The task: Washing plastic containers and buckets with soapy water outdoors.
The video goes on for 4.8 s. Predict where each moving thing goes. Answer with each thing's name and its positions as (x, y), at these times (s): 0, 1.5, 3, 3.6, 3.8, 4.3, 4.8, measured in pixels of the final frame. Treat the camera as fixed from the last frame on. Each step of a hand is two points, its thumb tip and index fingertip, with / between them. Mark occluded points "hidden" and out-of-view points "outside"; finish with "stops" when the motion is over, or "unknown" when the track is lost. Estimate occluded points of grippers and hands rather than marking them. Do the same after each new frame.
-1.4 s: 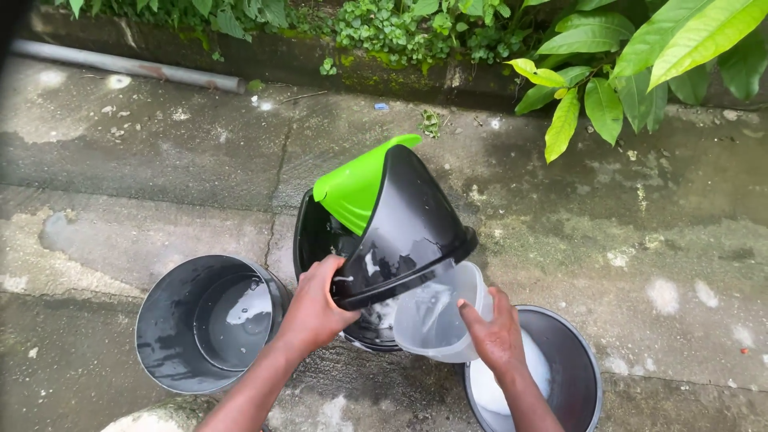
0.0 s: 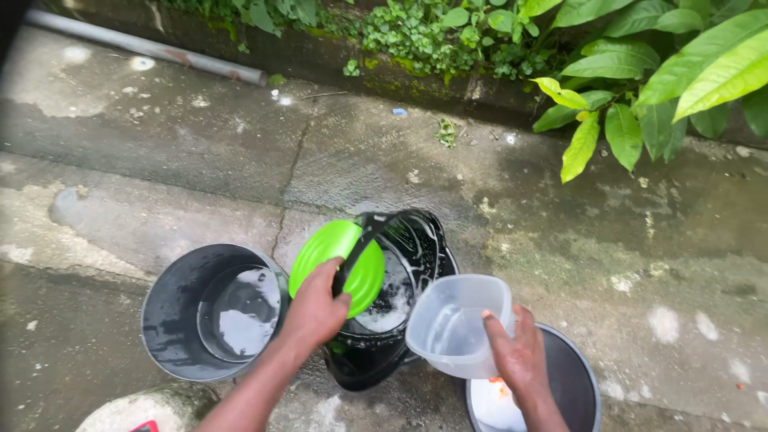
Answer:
black bin lid with green swing flap: (372, 292) (359, 292) (431, 271) (344, 279) (371, 279) (391, 275) (390, 281)
clear square plastic container: (460, 325) (305, 210) (217, 319) (339, 249) (474, 298) (438, 287) (473, 322)
left hand: (345, 291)/(340, 254) (383, 267)/(376, 249) outside (386, 331)/(377, 290) (370, 306)/(353, 241) (395, 272)/(380, 217) (393, 276)/(379, 219)
right hand: (488, 315)/(520, 305) (331, 216)/(366, 156) (233, 312)/(251, 287) (375, 262)/(396, 228) (513, 306)/(543, 289) (474, 276)/(491, 274) (498, 316)/(524, 312)

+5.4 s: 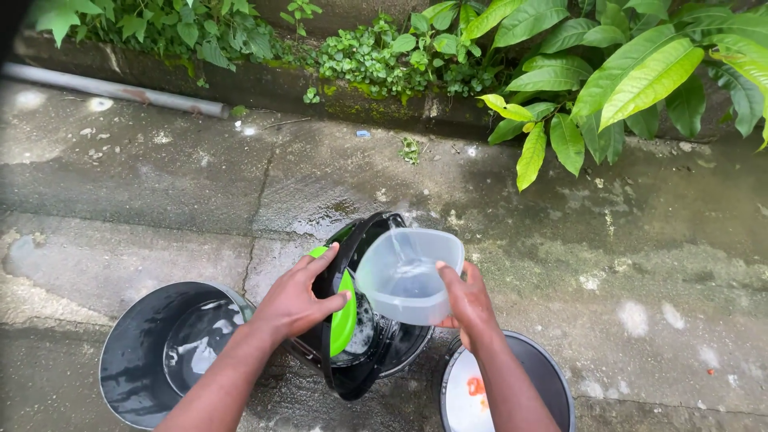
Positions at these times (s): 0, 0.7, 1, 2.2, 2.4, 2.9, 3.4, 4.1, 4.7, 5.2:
black bin lid with green swing flap: (348, 306) (350, 302) (350, 305) (344, 307) (343, 312) (337, 278) (370, 288) (199, 217) outside outside
clear square plastic container: (409, 276) (436, 349) (435, 326) (446, 340) (432, 292) (446, 348) (462, 340) (344, 295) (207, 320) (211, 336)
left hand: (347, 299)/(334, 242) (335, 320)/(325, 257) (340, 327)/(328, 263) (370, 324)/(343, 242) (375, 334)/(351, 248) (357, 355)/(353, 259) (364, 398)/(393, 315) (174, 301)/(117, 242) outside outside
right hand: (441, 266)/(458, 263) (452, 326)/(488, 319) (453, 311)/(489, 306) (461, 318)/(492, 316) (452, 269)/(488, 264) (462, 326)/(493, 319) (467, 308)/(493, 296) (365, 287)/(390, 269) (217, 313)/(251, 280) (213, 360)/(217, 314)

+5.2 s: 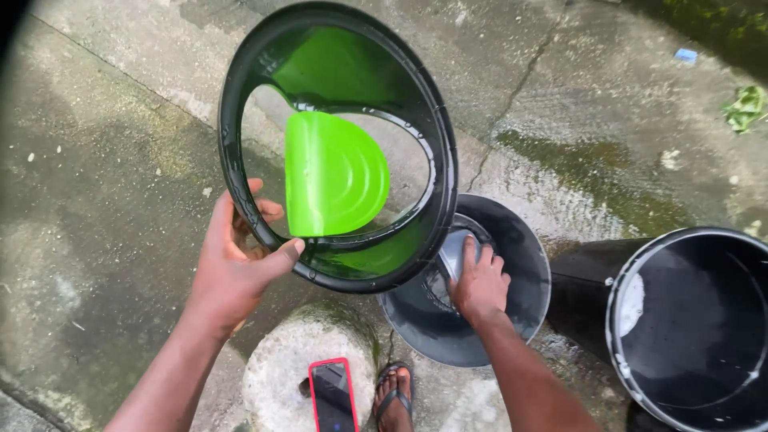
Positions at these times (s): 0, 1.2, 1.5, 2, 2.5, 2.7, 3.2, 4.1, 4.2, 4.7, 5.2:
black bin lid with green swing flap: (337, 154) outside outside outside outside outside outside outside outside outside outside
clear square plastic container: (456, 258) outside outside outside outside outside outside outside outside outside outside
left hand: (299, 251)/(259, 184) outside outside outside outside outside outside outside outside outside outside
right hand: (451, 284)/(471, 236) outside outside outside outside outside outside outside outside outside outside

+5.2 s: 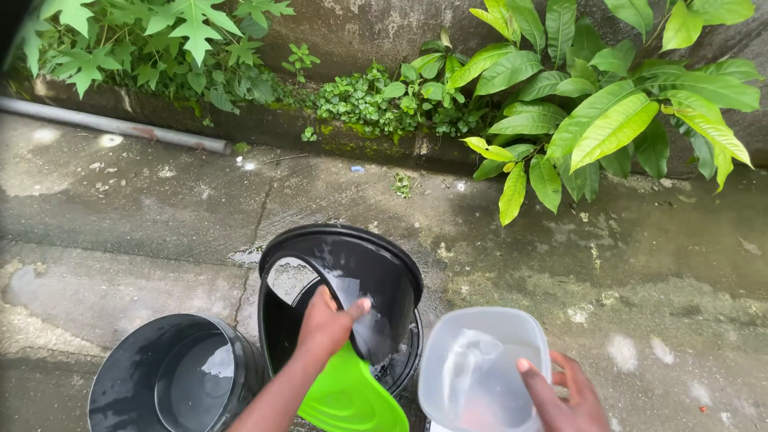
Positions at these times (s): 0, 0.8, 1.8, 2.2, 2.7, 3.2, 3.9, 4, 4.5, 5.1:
black bin lid with green swing flap: (341, 318) (329, 289) (333, 302) (329, 302) (330, 304) (332, 302) (345, 313) (344, 315) (335, 325) (310, 304)
clear square plastic container: (485, 372) (516, 389) (492, 385) (470, 332) (475, 350) (462, 334) (381, 347) (383, 348) (470, 379) (477, 354)
left hand: (366, 302)/(347, 293) (277, 264)/(296, 262) (269, 285)/(293, 271) (270, 278)/(292, 266) (270, 277)/(289, 267) (271, 276)/(289, 264) (322, 341)/(340, 322) (321, 351)/(339, 323) (318, 339)/(324, 319) (322, 308)/(317, 287)
right hand: (524, 360)/(556, 355) (565, 391)/(590, 376) (517, 372)/(556, 358) (491, 310)/(532, 297) (496, 333)/(536, 318) (491, 324)/(520, 300) (427, 336)/(428, 315) (431, 337)/(433, 315) (499, 373)/(525, 324) (480, 367)/(527, 315)

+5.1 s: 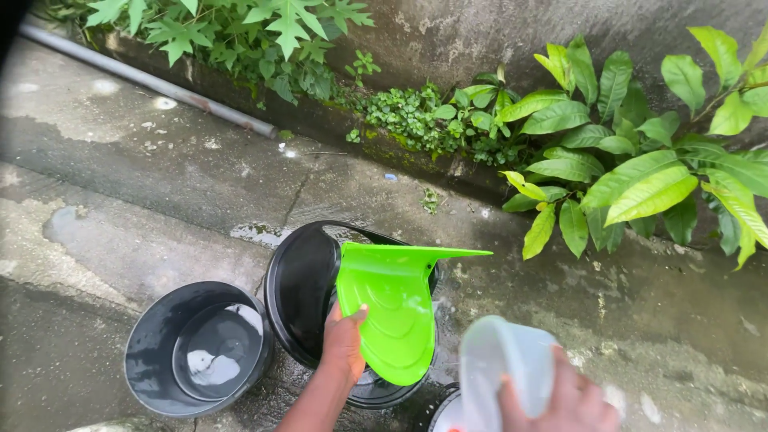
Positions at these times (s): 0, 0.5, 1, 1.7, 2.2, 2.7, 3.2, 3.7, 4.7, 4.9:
black bin lid with green swing flap: (354, 300) (222, 247) (22, 259) (38, 293) (49, 260) (250, 263) (367, 292) (381, 281) (377, 286) (373, 286)
clear square plastic container: (506, 376) (349, 362) (119, 341) (139, 333) (279, 340) (413, 324) (536, 359) (527, 319) (555, 309) (551, 351)
left hand: (366, 306)/(362, 285) (219, 262)/(222, 239) (22, 277)/(28, 252) (22, 319)/(29, 298) (56, 283)/(71, 266) (247, 258)/(263, 244) (366, 293)/(374, 284) (382, 294)/(387, 288) (373, 300)/(386, 296) (368, 301)/(382, 297)
right hand: (508, 389)/(560, 350) (417, 360)/(440, 345) (212, 350)/(242, 309) (221, 361)/(244, 325) (362, 359)/(366, 342) (478, 341)/(509, 313) (562, 376)/(561, 350) (518, 327)/(543, 316) (515, 347)/(566, 333) (523, 394)/(565, 378)

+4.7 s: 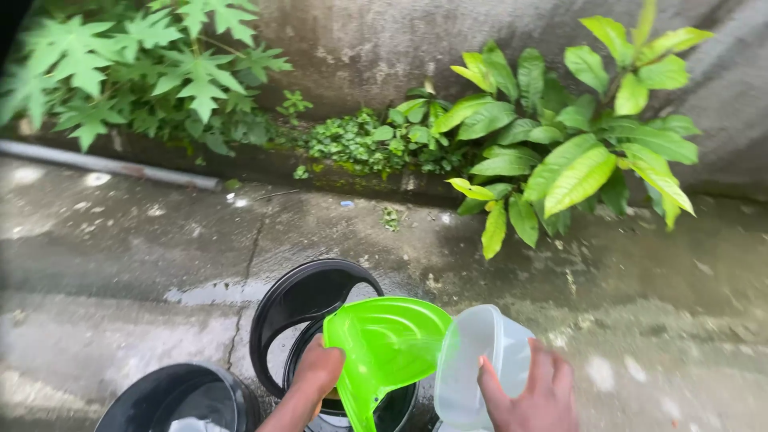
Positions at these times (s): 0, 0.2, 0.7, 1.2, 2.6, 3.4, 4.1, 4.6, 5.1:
black bin lid with green swing flap: (342, 338) (337, 339) (300, 311) (185, 323) outside outside outside outside outside
clear square plastic container: (484, 366) (500, 400) outside outside stops
left hand: (339, 355)/(353, 346) (334, 356)/(349, 347) (270, 333)/(288, 311) (174, 356)/(196, 315) outside outside outside (459, 424)/(457, 400) (312, 413)/(309, 392)
right hand: (485, 370)/(529, 344) (504, 413)/(539, 388) outside outside/(312, 427) outside outside outside outside (427, 415)/(437, 401)

